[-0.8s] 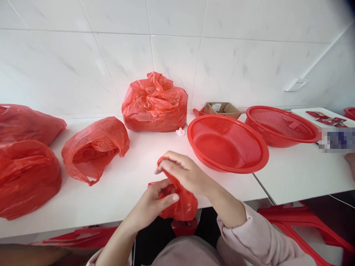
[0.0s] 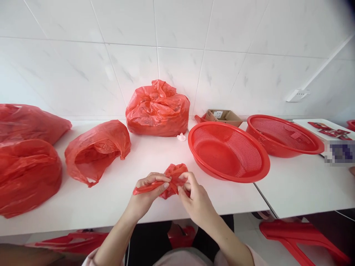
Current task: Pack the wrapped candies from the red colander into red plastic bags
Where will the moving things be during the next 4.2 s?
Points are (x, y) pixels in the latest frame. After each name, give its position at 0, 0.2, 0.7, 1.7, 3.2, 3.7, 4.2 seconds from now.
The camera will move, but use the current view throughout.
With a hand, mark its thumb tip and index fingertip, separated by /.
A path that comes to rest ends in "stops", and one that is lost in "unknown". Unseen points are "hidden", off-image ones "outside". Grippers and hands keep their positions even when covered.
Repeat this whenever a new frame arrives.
small red plastic bag: (174, 180) (170, 181) (166, 195) (164, 211) hidden hidden hidden
open red plastic bag holding spare bags: (98, 149) (98, 149) (98, 149) (98, 149) (98, 149) (96, 151) (94, 160)
left hand: (167, 183)/(168, 181) (166, 183)/(166, 182) (166, 189)/(160, 182) (169, 196)/(172, 195) unknown
right hand: (180, 187)/(179, 181) (181, 183)/(175, 177) (171, 184)/(168, 176) (176, 194)/(174, 197) (172, 207)/(169, 211) (171, 201)/(168, 206) (120, 173)/(115, 153)

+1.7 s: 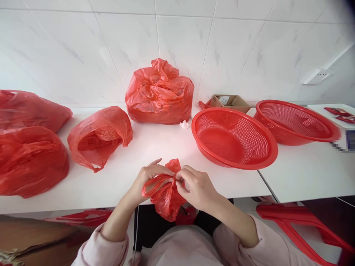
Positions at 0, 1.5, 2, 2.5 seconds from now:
open red plastic bag holding spare bags: (100, 136) (100, 136) (96, 137) (95, 146)
right hand: (179, 180)/(177, 183) (176, 191)/(172, 195) (174, 186)/(172, 190) (124, 159)/(117, 140)

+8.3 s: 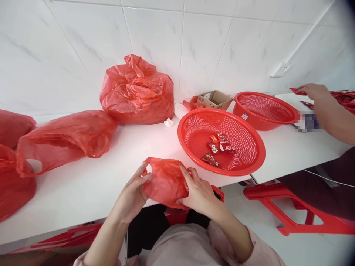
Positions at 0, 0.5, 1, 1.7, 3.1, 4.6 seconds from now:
small red plastic bag: (166, 183) (158, 184) (173, 205) (149, 189) (166, 188) (165, 188)
dark brown wrapped candy: (211, 160) (211, 160) (193, 166) (170, 173) (171, 176) (171, 176)
red and yellow wrapped candy: (214, 139) (214, 139) (214, 139) (214, 139) (215, 139) (173, 156)
left hand: (151, 176)/(149, 162) (128, 185)/(137, 180) (142, 185)/(150, 175) (121, 178)/(131, 163) (132, 176)/(132, 155) (135, 172)/(134, 152)
right hand: (180, 201)/(180, 165) (187, 199)/(176, 170) unknown

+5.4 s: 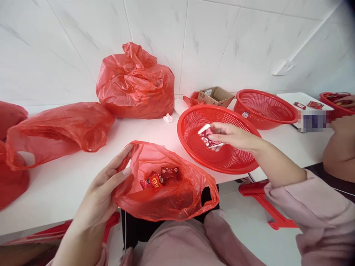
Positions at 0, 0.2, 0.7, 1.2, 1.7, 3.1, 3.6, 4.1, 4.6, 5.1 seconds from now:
small red plastic bag: (165, 185) (165, 188) (149, 175) (137, 187) (144, 168) (145, 179) (144, 174) (139, 173) (144, 178) (144, 179)
pair of red and white candy packets: (210, 137) (163, 163) (147, 168) hidden hidden hidden hidden hidden hidden hidden
right hand: (207, 140)/(202, 139) (172, 160)/(162, 158) (210, 175)/(203, 180) (202, 110)/(190, 115) (131, 112)/(89, 98) (137, 149)/(129, 138) (171, 133)/(171, 143) (152, 152)/(149, 156) (154, 158)/(155, 161) (153, 160)/(154, 164)

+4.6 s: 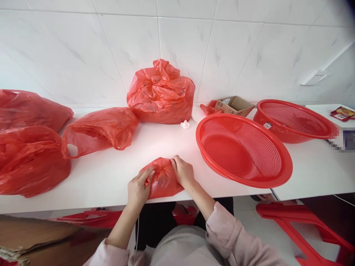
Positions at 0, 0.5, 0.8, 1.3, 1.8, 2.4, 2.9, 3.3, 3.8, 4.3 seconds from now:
small red plastic bag: (162, 178) (162, 180) (162, 180) (162, 178) (163, 181) (158, 177) (162, 175) (165, 181) (165, 171) (166, 190)
left hand: (153, 173)/(154, 168) (153, 174)/(156, 171) (139, 175)/(141, 183) (123, 185)/(129, 198) (164, 156)/(165, 161) (143, 147)/(150, 151) (150, 154)/(157, 163) (153, 151)/(161, 155) (161, 165)/(158, 163) (160, 167)/(158, 160)
right hand: (172, 160)/(172, 164) (171, 163)/(171, 166) (180, 146)/(177, 156) (173, 136)/(180, 146) (151, 141)/(151, 141) (160, 173)/(153, 160) (159, 185)/(163, 166) (173, 136)/(164, 142) (173, 165)/(177, 175) (167, 170)/(169, 165)

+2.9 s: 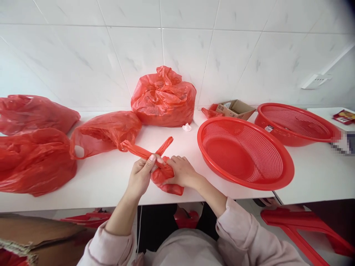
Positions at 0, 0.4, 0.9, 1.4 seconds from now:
small red plastic bag: (165, 176) (167, 181) (168, 171) (168, 190)
left hand: (153, 155)/(160, 164) (157, 152)/(164, 156) (164, 165)/(161, 164) (163, 168)/(161, 161)
right hand: (162, 186)/(165, 168) (175, 138)/(167, 144) (176, 166)/(179, 176) (169, 171)/(171, 166)

